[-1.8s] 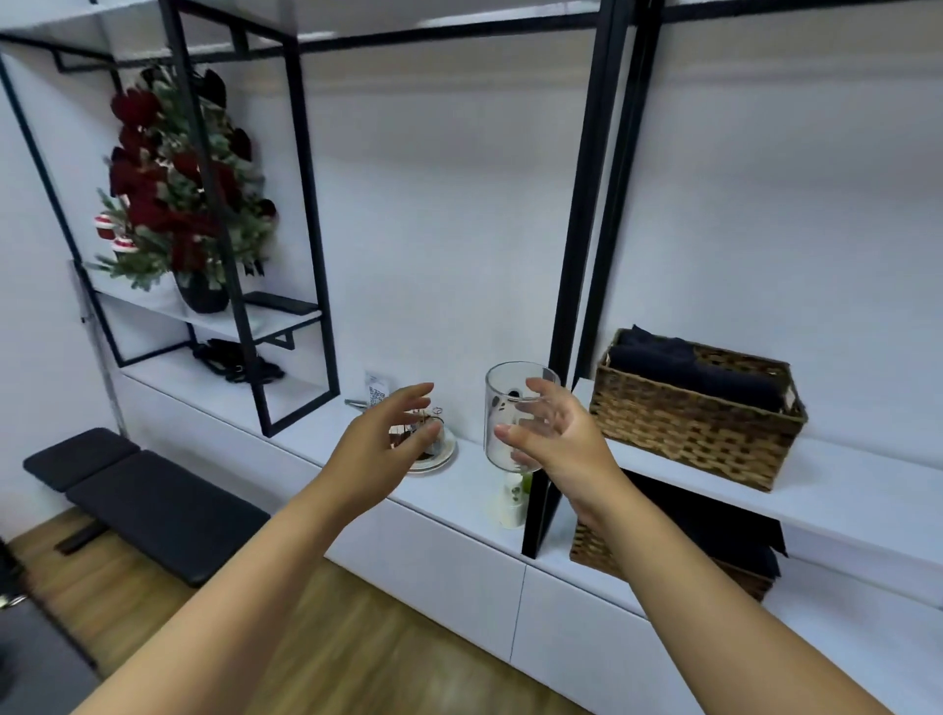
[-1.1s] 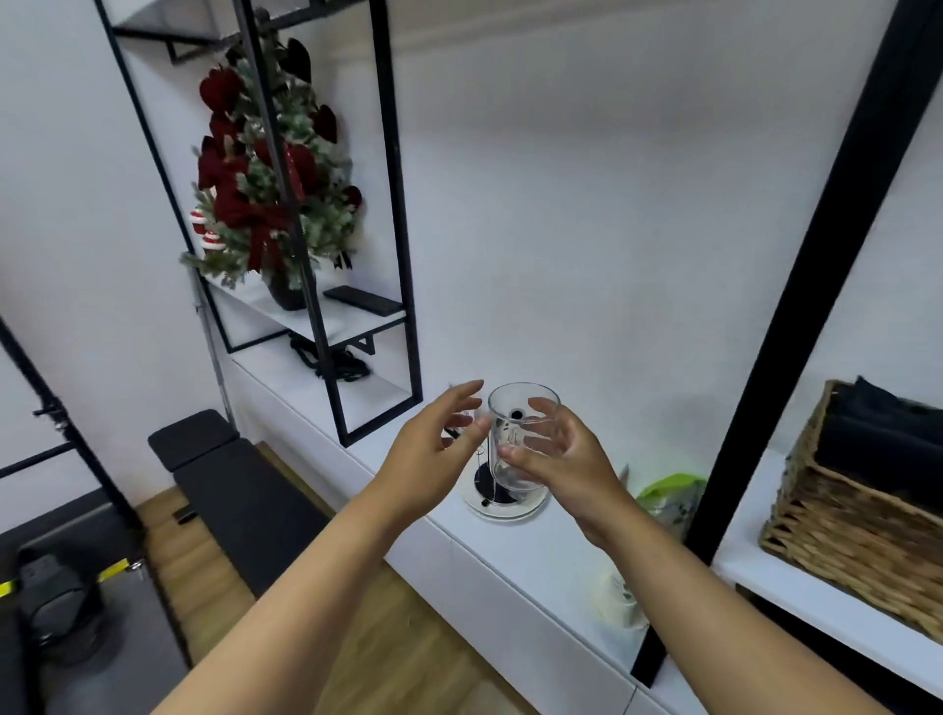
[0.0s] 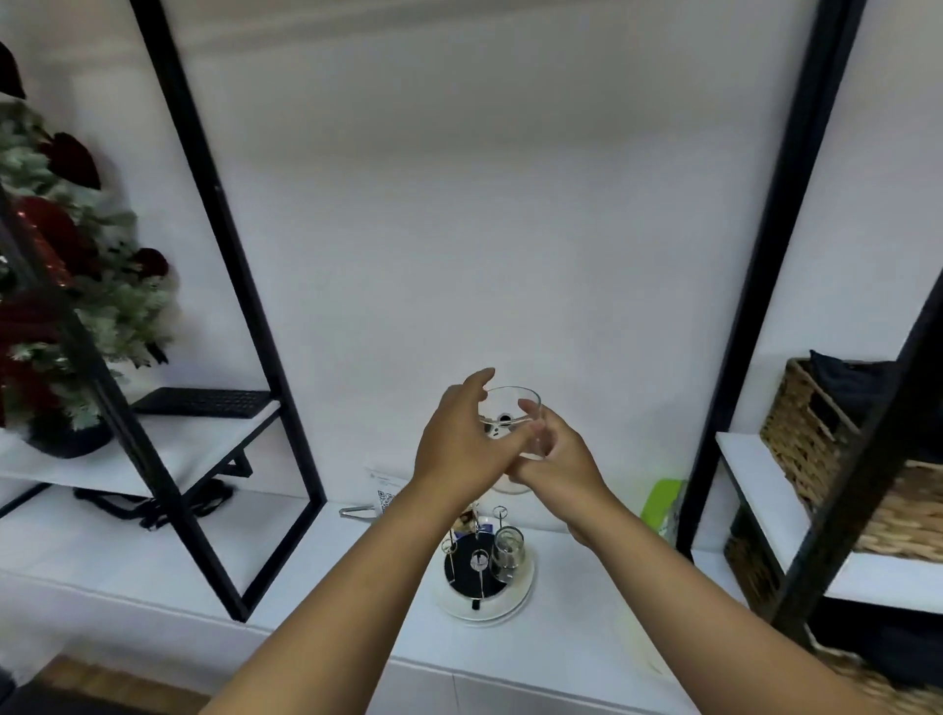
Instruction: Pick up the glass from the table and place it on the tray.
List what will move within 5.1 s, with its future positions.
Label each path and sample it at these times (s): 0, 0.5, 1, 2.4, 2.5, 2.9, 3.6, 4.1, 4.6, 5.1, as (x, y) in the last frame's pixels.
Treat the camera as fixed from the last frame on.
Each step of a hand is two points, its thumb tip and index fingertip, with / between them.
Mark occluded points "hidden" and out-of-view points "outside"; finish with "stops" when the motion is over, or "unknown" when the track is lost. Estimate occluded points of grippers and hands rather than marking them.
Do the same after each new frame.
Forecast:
clear glass with panda print: (510, 435) (501, 406) (520, 442) (493, 578) (492, 581) (492, 588) stops
left hand: (539, 419)/(498, 364) (520, 377)/(484, 354) (504, 425)/(489, 403) (470, 581)/(465, 538) (471, 584)/(466, 540) (467, 584)/(467, 548) (466, 584)/(465, 554) (458, 580)/(463, 553) (443, 568)/(450, 550) (488, 511)/(496, 489)
right hand: (497, 459)/(514, 396) (515, 400)/(535, 387) (517, 439)/(536, 422) (471, 576)/(486, 526) (472, 579)/(489, 528) (472, 588)/(489, 527) (470, 593)/(496, 537) (469, 592)/(494, 538) (470, 586)/(493, 534) (500, 525)/(521, 492)

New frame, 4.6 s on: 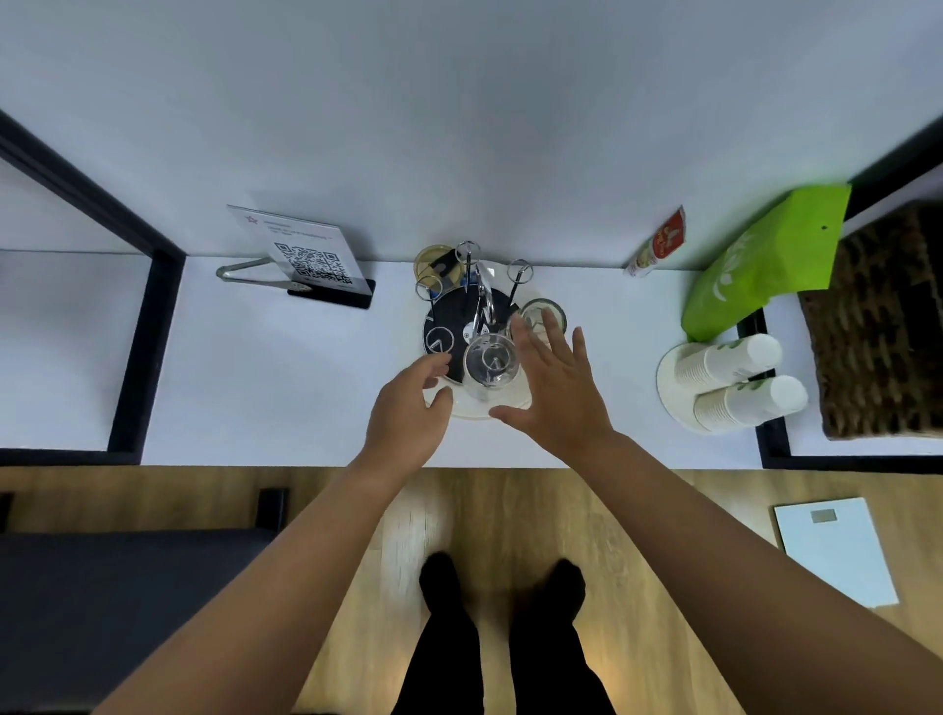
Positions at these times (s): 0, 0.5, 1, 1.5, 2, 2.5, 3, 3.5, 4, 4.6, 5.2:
left hand: (444, 389)/(449, 354) (583, 347)/(590, 283) outside unknown
right hand: (493, 406)/(521, 319) (610, 371)/(649, 281) outside unknown

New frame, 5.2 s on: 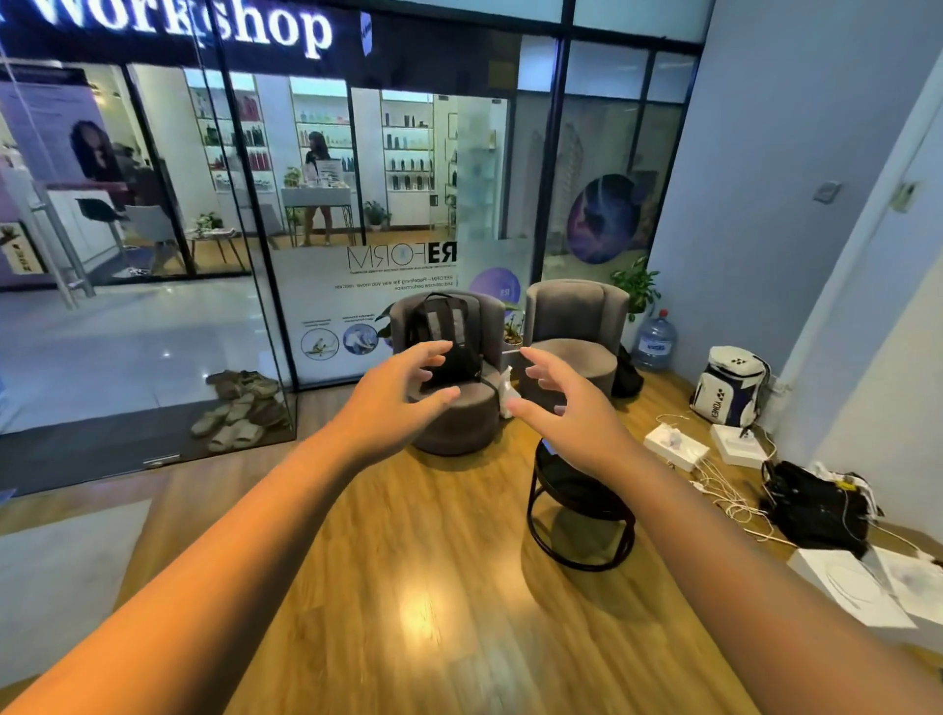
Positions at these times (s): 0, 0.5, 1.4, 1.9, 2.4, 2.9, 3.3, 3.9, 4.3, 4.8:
amber glass: hidden hidden (618, 441) (618, 441) (618, 441) (618, 441) (618, 441) (625, 432) (653, 394) (698, 370)
left hand: (459, 385)/(453, 338) (504, 336)/(505, 308) (577, 323)/(585, 306) (607, 338)/(615, 324) (619, 366)/(627, 354) (620, 418)/(626, 407) (620, 438)/(629, 423) (624, 432)/(634, 419) (650, 395)/(671, 378) (690, 368)/(724, 348)
right hand: (512, 394)/(525, 342) (547, 345)/(565, 316) (602, 349)/(627, 331) (621, 355)/(650, 337) (620, 374)/(649, 368) (613, 409)/(646, 408) (614, 422)/(648, 423) (616, 422)/(648, 427) (635, 392)/(674, 397) (674, 369)/(712, 368)

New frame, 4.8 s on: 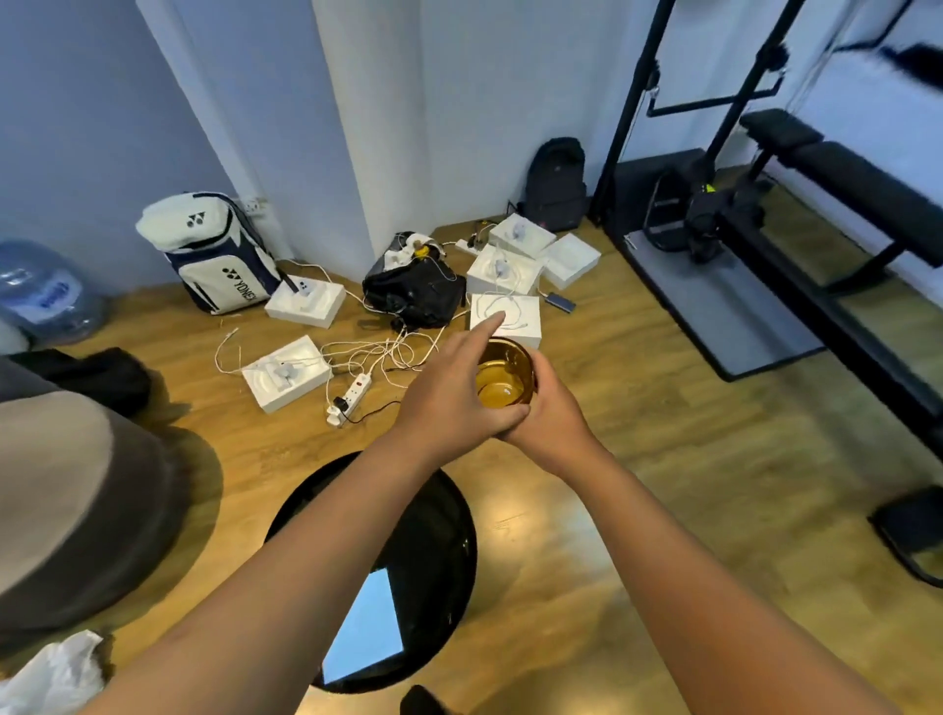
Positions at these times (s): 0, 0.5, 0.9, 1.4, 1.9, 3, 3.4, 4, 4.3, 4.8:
amber glass: (500, 377) outside outside hidden hidden hidden hidden outside outside outside
left hand: (542, 408)/(512, 304) outside unknown
right hand: (479, 427)/(511, 350) outside outside unknown

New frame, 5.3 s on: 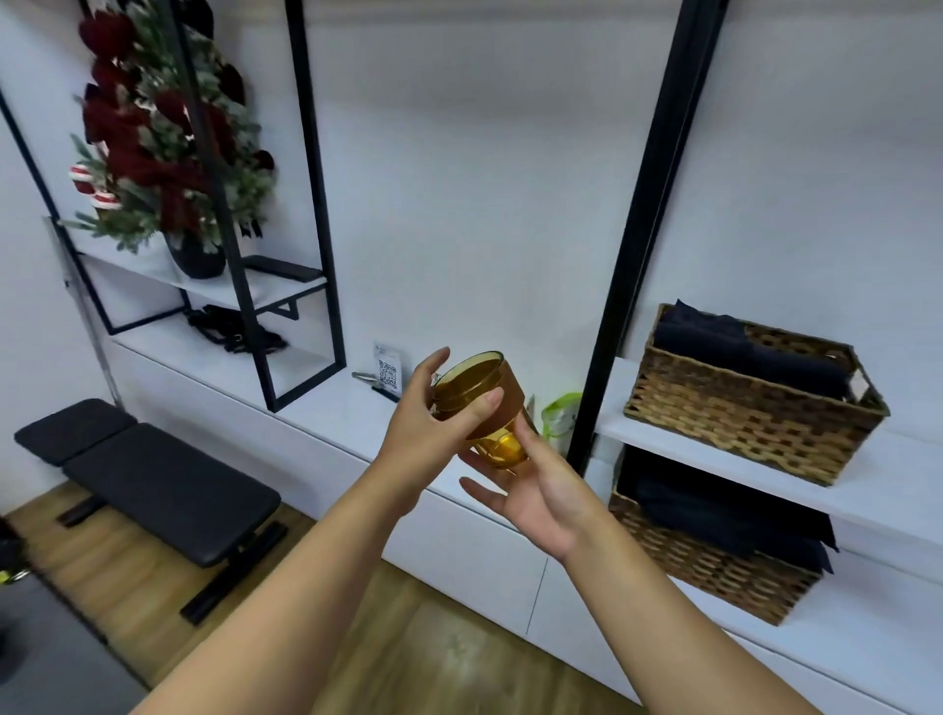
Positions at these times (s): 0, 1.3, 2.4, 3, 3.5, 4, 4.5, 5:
amber glass: (482, 408) (433, 318) (398, 342) (399, 368) (403, 383) (405, 391) (405, 399) (407, 398)
left hand: (498, 394)/(452, 346) (435, 331)/(424, 291) (405, 353)/(402, 333) (404, 376)/(403, 361) (406, 393)/(409, 374) (407, 401)/(412, 384) stops
right hand: (506, 419)/(491, 412) (420, 318)/(442, 304) (414, 364)/(432, 343) (412, 407)/(437, 370) (411, 411)/(435, 378) (409, 412)/(433, 376) stops

